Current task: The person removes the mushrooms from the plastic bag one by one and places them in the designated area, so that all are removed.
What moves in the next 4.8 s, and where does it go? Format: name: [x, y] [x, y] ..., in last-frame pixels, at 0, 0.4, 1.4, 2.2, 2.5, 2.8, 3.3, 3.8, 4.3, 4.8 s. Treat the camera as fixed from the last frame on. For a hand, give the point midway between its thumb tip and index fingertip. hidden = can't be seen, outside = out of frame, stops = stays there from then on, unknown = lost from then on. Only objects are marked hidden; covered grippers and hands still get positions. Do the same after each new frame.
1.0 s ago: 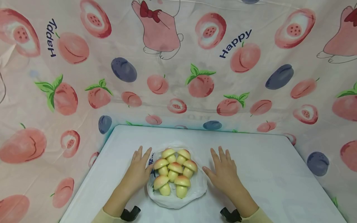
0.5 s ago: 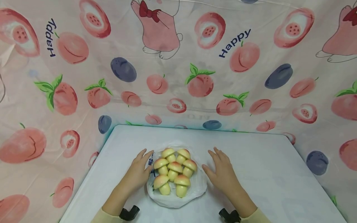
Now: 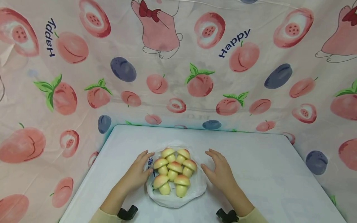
right hand: [205, 158] [202, 160] [195, 164] [193, 164] [193, 164] [192, 164] [191, 163] [191, 163] stops

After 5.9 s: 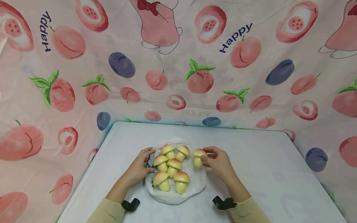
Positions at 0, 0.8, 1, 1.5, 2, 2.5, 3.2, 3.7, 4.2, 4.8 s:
yellow toy mushroom with pink cap: [199, 157] [207, 156] [208, 156] [212, 156] [217, 154] [219, 154] [218, 154] [218, 154] [218, 154] [221, 154]
right hand: [202, 152] [210, 151] [211, 151] [216, 152] [220, 150] [222, 149] [221, 149] [221, 148] [222, 149] [225, 149]

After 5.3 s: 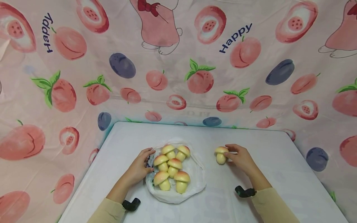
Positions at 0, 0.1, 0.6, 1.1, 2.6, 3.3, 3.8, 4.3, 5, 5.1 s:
right hand: [225, 149] [225, 149] [225, 149] [227, 150] [227, 150] [217, 152] [208, 155] [201, 158] [193, 164] [192, 164]

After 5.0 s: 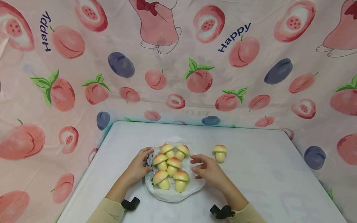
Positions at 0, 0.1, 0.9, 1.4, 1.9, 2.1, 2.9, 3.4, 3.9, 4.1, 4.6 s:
yellow toy mushroom with pink cap: [181, 180] [181, 180] [181, 180] [181, 180] [180, 181] [180, 181] [183, 176] [186, 174] [190, 172] [192, 171] [198, 170]
right hand: [192, 162] [191, 163] [186, 169] [185, 172] [182, 174] [182, 174] [186, 170] [188, 168] [192, 167] [194, 166] [200, 165]

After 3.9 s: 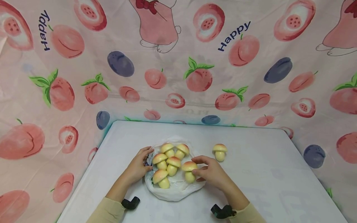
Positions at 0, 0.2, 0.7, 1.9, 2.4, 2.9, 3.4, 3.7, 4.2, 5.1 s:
yellow toy mushroom with pink cap: [190, 171] [192, 170] [198, 169] [215, 166] [221, 165] [228, 165] [232, 163] [234, 162] [235, 160] [235, 156]
right hand: [192, 166] [194, 165] [200, 164] [217, 161] [224, 161] [230, 160] [235, 159] [235, 158] [236, 156] [237, 152]

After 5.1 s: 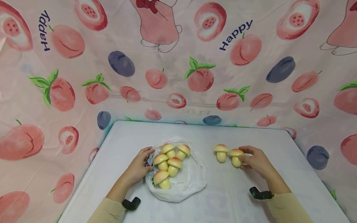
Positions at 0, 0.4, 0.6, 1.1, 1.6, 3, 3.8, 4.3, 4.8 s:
right hand: [239, 153] [239, 151] [239, 151] [239, 150] [239, 150] [247, 150] [242, 147] [229, 150] [218, 151]

